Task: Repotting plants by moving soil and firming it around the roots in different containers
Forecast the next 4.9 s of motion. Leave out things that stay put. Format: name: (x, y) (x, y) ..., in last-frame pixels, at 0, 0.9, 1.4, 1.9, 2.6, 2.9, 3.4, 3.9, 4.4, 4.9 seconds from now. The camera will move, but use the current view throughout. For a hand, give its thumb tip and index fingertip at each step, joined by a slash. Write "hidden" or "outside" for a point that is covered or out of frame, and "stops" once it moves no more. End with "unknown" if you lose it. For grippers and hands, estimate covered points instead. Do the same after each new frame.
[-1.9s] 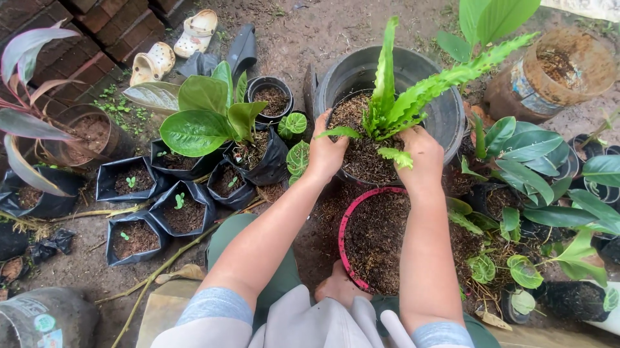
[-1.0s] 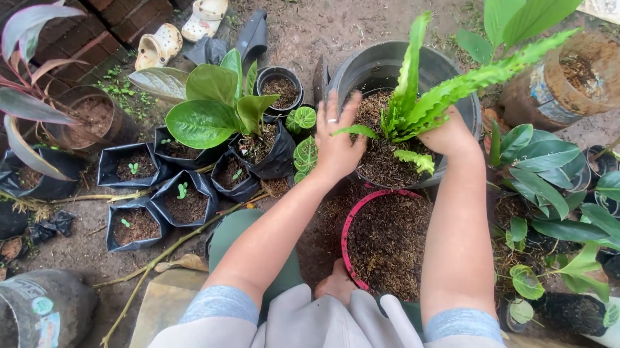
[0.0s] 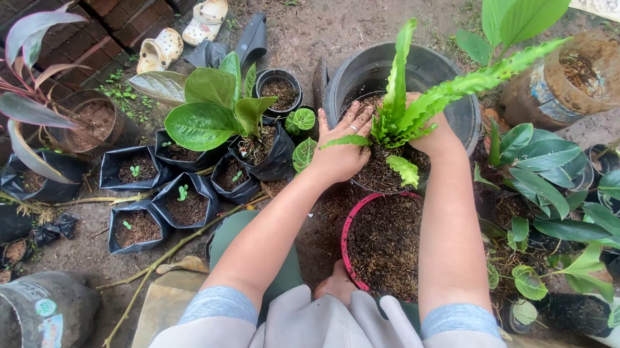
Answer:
left hand: (367, 146)/(373, 120) (367, 147)/(374, 121) (370, 152)/(369, 138) (350, 148)/(349, 113) (344, 137)/(340, 123) (344, 132)/(340, 125) (344, 131)/(339, 127) (342, 154)/(333, 139) (342, 162)/(333, 146) (344, 161)/(331, 150)
right hand: (412, 120)/(420, 114) (407, 172)/(406, 155) (404, 174)/(410, 164) (431, 162)/(443, 149) (440, 143)/(442, 150) (439, 141)/(444, 144) (435, 144)/(445, 145) (433, 143)/(444, 141) (461, 136)/(450, 143) (431, 171)/(434, 165)

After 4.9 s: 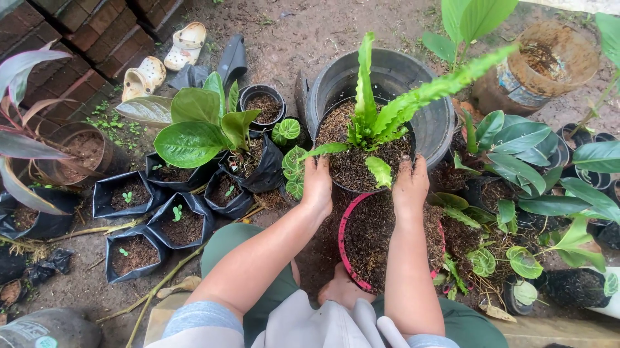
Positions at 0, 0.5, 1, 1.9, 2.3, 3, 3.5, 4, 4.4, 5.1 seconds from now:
black pot with green fern: (365, 144) (365, 143) (366, 142) (363, 132) (365, 131) (361, 134) (362, 135) (364, 134) (365, 133) (356, 147)
left hand: (324, 157)/(312, 150) (334, 168)/(313, 159) (344, 180)/(318, 164) (321, 140)/(315, 126) (319, 138)/(314, 125) (320, 141)/(315, 127) (323, 139)/(316, 125) (322, 139)/(317, 124) (331, 137)/(319, 124) (311, 155)/(302, 140)
right hand: (407, 158)/(410, 152) (409, 159)/(414, 154) (407, 157)/(411, 152) (386, 165)/(393, 169) (388, 141)/(387, 132) (398, 130)/(402, 135) (397, 140)/(397, 138) (375, 161)/(373, 154) (345, 170)/(353, 158) (400, 159)/(401, 160)

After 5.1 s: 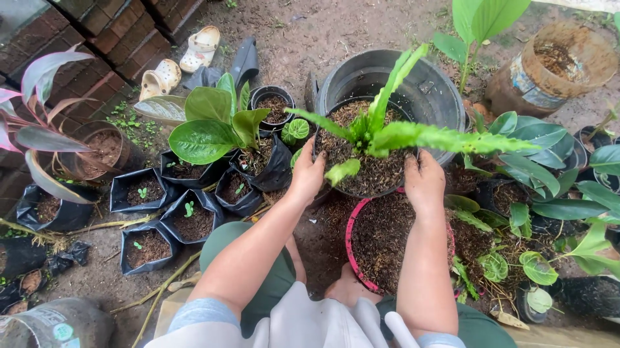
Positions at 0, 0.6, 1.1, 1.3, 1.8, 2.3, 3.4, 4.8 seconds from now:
black pot with green fern: (365, 147) (350, 228) (346, 241) (349, 240) (350, 234) (346, 229) (348, 246) (345, 273)
left hand: (321, 154)/(312, 139) (302, 221)/(302, 205) (311, 223)/(304, 215) (312, 226)/(304, 216) (310, 226)/(304, 220) (307, 229)/(283, 223) (309, 233)/(304, 214) (301, 256)/(307, 233)
right hand: (409, 159)/(410, 161) (396, 227)/(396, 210) (375, 217)/(368, 214) (379, 215)/(377, 211) (381, 235)/(379, 225) (366, 250)/(364, 239) (387, 257)/(380, 240) (345, 250)/(350, 256)

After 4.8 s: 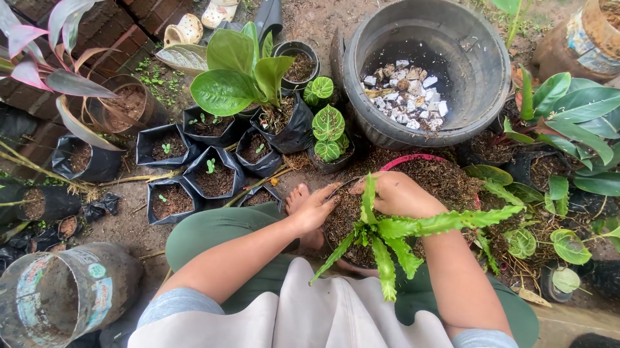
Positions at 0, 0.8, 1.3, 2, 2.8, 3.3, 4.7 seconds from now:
black pot with green fern: (370, 222) (365, 202) (362, 180) (363, 189) (371, 200) (369, 193) (366, 192)
left hand: (326, 204)/(333, 183) (330, 183)/(330, 172) (321, 172)/(313, 169) (325, 180)/(320, 187) (320, 207)/(311, 188) (333, 191)/(313, 183) (329, 177)/(323, 179)
right hand: (373, 198)/(377, 205) (408, 195)/(408, 187) (394, 206)/(403, 187) (406, 194)/(407, 183) (404, 175)/(406, 172) (415, 190)/(414, 189) (406, 203)/(408, 193)

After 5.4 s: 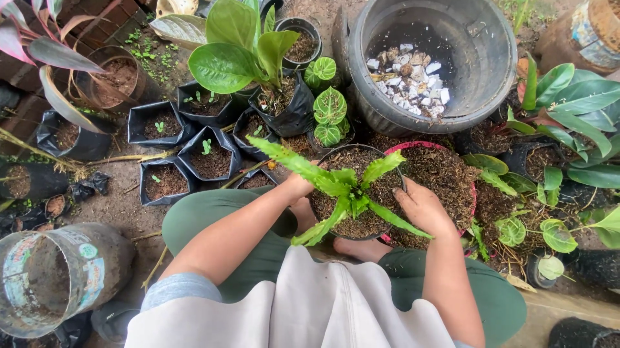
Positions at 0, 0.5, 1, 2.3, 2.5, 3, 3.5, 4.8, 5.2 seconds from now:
black pot with green fern: (356, 192) (356, 200) (367, 172) (363, 167) (355, 167) (351, 162) (355, 160) (357, 190) (362, 195)
left hand: (316, 170)/(324, 168) (313, 168)/(321, 167) (327, 171)/(315, 165) (333, 189)/(317, 171) (326, 189)/(315, 166) (318, 184)/(302, 165) (324, 187)/(307, 168) (316, 191)/(317, 160) (316, 194)/(318, 162)
right hand: (400, 194)/(401, 180) (396, 185)/(401, 178) (409, 183)/(411, 182) (405, 184)/(406, 181) (404, 178)/(404, 177) (340, 214)/(357, 192) (324, 216)/(329, 189) (385, 186)/(383, 184) (386, 195)/(368, 173)

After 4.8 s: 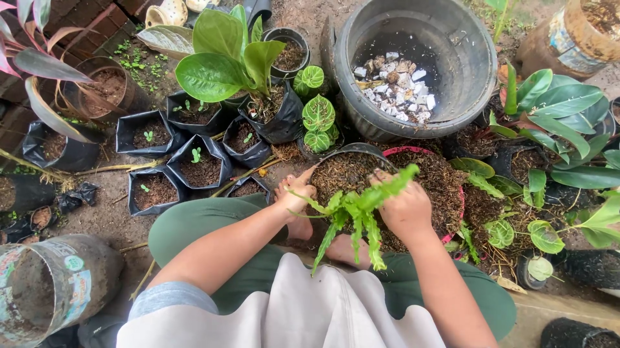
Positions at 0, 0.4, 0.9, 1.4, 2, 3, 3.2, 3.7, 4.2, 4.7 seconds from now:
black pot with green fern: (351, 193) (356, 199) (353, 204) (354, 178) (352, 175) (345, 162) (344, 155) (336, 54) outside outside
left hand: (309, 195)/(311, 163) (310, 197)/(312, 166) (316, 197)/(322, 177) (313, 188)/(295, 173) (314, 189)/(299, 172) (311, 185)/(309, 163) (313, 181)/(303, 165) (317, 97)/(297, 86) (300, 22)/(281, 19) (271, 0)/(250, 7)
right hand: (378, 190)/(377, 188) (379, 199)/(361, 177) (373, 182)/(350, 178) (406, 183)/(391, 172) (385, 185)/(382, 167) (348, 208)/(350, 196) (377, 192)/(375, 184) (379, 141)/(384, 121) (346, 99)/(352, 78) (304, 75)/(313, 40)

